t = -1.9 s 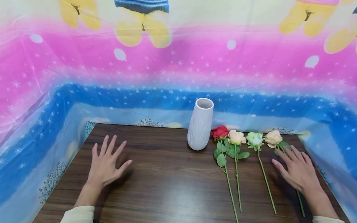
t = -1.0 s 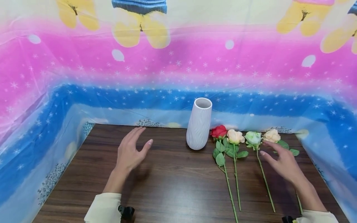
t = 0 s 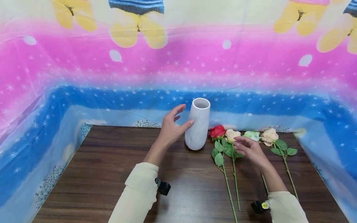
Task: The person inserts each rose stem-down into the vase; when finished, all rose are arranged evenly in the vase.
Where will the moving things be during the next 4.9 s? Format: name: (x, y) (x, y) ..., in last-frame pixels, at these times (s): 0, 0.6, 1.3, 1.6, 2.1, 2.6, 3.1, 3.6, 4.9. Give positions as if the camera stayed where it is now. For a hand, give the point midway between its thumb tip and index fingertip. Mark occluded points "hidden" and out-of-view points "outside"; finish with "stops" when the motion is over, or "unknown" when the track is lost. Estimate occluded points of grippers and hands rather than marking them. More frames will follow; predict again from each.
red rose: (218, 132) (218, 132) (216, 133) (217, 132) (222, 125) (229, 118) (244, 104) (257, 97) (342, 70)
left hand: (186, 112) (197, 107) stops
right hand: (229, 139) (216, 142) (214, 145) (214, 145) (216, 138) (220, 131) (229, 118) (236, 109) (304, 73)

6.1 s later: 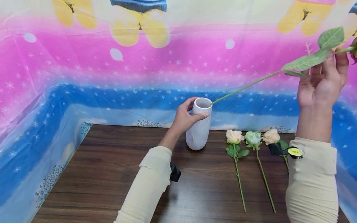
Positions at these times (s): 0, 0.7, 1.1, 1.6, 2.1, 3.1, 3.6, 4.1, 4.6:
red rose: (354, 50) (334, 39) (306, 41) (282, 48) (261, 54) (225, 72) (220, 73) (216, 75) (228, 77)
right hand: (321, 53) (286, 53) (266, 55) (249, 62) (234, 70) (209, 87) (205, 89) (203, 92) (210, 98)

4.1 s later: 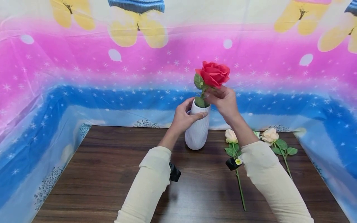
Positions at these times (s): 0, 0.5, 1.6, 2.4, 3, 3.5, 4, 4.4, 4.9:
red rose: (214, 75) (226, 77) stops
right hand: (202, 92) (209, 98) (232, 119) (233, 142) (231, 155) (229, 156) (230, 161) (230, 162) (233, 160)

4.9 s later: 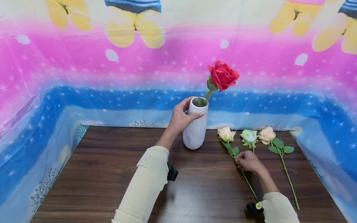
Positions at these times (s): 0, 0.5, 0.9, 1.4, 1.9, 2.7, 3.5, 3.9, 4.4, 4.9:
peach rose: (226, 134) (225, 127) (231, 118) (238, 110) (242, 102) (247, 88) (248, 58) (257, 35) (274, 13) (262, 14)
right hand: (231, 159) (228, 152) (229, 145) (229, 139) (228, 133) (228, 125) (224, 103) (225, 84) (228, 65) (219, 63)

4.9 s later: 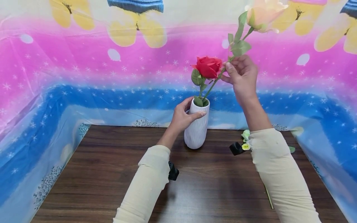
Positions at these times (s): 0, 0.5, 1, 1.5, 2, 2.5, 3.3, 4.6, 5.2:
peach rose: (264, 14) (236, 30) (217, 55) (220, 74) (222, 77) stops
right hand: (221, 63) (209, 75) (202, 92) (203, 94) (205, 97) (208, 101) (224, 116) (251, 145) (249, 150)

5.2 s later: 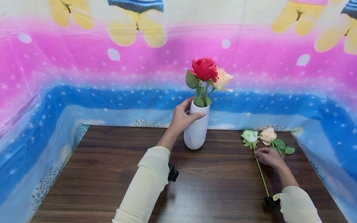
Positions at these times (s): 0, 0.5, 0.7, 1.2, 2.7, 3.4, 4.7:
pale green rose: (250, 138) (252, 138) (251, 138) (251, 138) (253, 136) (249, 133) (251, 112)
right hand: (248, 150) (246, 151) (247, 151) (248, 152) (248, 152) (245, 149) (237, 128)

